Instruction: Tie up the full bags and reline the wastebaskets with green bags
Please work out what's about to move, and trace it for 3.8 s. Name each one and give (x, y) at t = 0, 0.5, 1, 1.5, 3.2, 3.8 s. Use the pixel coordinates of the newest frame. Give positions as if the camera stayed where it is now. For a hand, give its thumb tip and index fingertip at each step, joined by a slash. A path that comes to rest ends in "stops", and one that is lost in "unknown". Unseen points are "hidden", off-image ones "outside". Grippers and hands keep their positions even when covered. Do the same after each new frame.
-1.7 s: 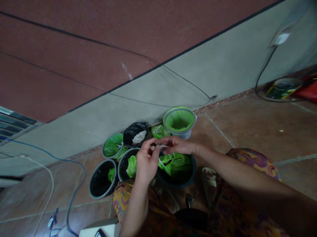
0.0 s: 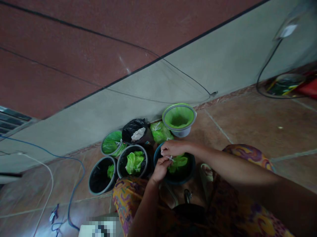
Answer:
left hand: (173, 160)/(173, 164) (168, 155)/(171, 161) (168, 158)/(168, 157) (166, 160)/(169, 157) (164, 155)/(165, 161) (168, 154)/(170, 161)
right hand: (164, 155)/(167, 159) (165, 150)/(163, 149) (171, 158)/(172, 161) (169, 156)/(165, 159) (174, 143)/(173, 145) (161, 151)/(160, 152)

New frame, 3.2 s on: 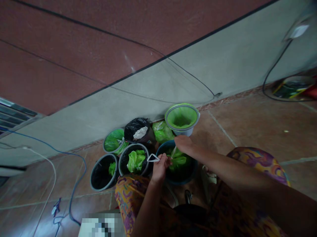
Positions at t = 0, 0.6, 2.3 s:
right hand: (177, 142)/(175, 144) (163, 150)/(162, 151) (170, 156)/(170, 159)

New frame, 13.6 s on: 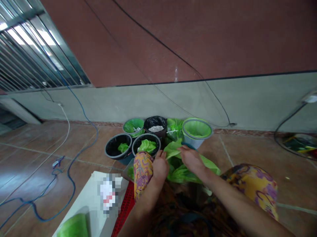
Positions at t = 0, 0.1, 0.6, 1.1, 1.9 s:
left hand: (163, 160)/(166, 153) (160, 164)/(164, 155) (162, 161)/(166, 156) (159, 164)/(163, 160) (171, 164)/(174, 158)
right hand: (182, 153)/(177, 155) (189, 149)/(184, 149) (191, 160)/(187, 148) unknown

